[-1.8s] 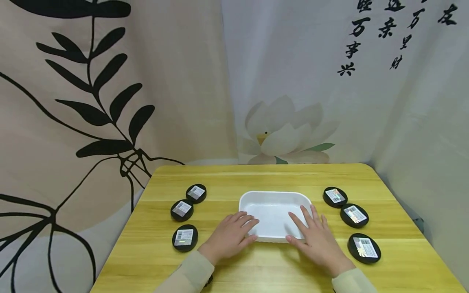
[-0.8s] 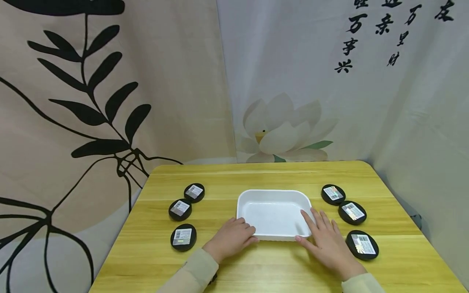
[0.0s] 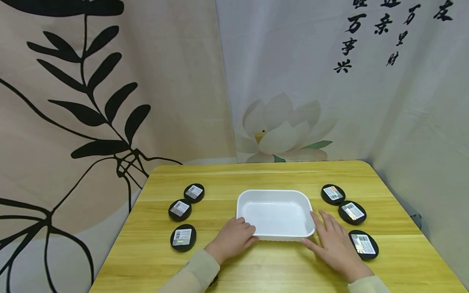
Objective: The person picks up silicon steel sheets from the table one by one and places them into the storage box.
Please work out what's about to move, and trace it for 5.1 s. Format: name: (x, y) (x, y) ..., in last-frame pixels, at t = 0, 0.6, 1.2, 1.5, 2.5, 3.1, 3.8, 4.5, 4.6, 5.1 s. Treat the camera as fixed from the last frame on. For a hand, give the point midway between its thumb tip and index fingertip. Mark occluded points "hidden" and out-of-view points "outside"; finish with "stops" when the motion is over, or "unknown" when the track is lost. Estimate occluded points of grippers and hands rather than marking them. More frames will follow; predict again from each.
right hand: (301, 224) (305, 228) (312, 230) (317, 229) (326, 228) (332, 228) (337, 229) (341, 229) stops

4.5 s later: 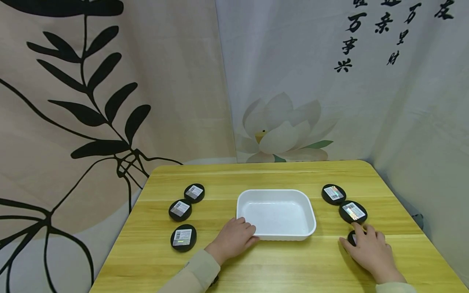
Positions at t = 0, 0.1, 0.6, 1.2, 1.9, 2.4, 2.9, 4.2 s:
round black silicon steel sheet with label: (357, 242) (357, 242) (357, 242) (357, 242) (356, 241) (354, 240) (351, 237) (342, 231)
right hand: (341, 229) (342, 230) (342, 233) (342, 234) (343, 235) (343, 234) (340, 231) (332, 225)

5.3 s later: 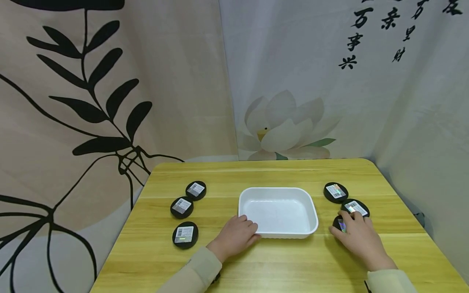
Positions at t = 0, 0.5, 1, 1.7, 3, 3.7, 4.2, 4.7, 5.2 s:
round black silicon steel sheet with label: (344, 226) (342, 224) (339, 221) (337, 219) (331, 214) (326, 212) (324, 211) (321, 210) (319, 209)
right hand: (330, 219) (327, 218) (324, 215) (320, 212) (316, 209) (310, 207) (307, 206) (305, 205) (304, 205)

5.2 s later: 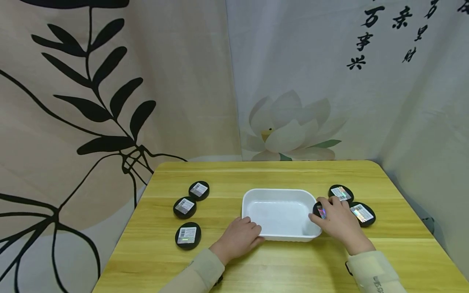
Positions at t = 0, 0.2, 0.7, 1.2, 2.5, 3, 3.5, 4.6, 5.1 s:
round black silicon steel sheet with label: (325, 212) (323, 211) (321, 210) (319, 209) (311, 207) (309, 207) (306, 207) (296, 206) (292, 206)
right hand: (309, 207) (307, 206) (305, 204) (303, 205) (296, 202) (293, 202) (291, 202) (282, 203) (278, 203)

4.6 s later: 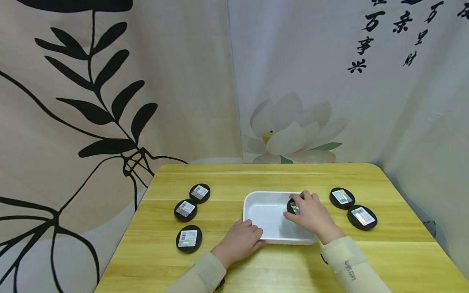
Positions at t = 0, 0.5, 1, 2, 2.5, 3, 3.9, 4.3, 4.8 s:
round black silicon steel sheet with label: (298, 208) (294, 208) (292, 209) (286, 209) (281, 209) (277, 209) (275, 209) stops
right hand: (283, 205) (279, 205) (277, 206) (270, 207) (266, 207) (262, 208) stops

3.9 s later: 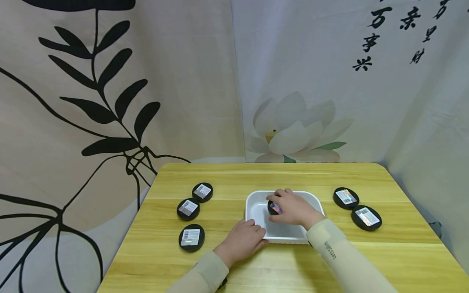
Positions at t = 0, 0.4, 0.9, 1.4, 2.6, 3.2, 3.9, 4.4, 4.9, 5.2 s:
round black silicon steel sheet with label: (278, 208) (276, 208) (276, 207) (274, 207) (267, 208) (263, 211) (261, 214) stops
right hand: (263, 208) (262, 208) (262, 207) (260, 206) (253, 210) (250, 213) stops

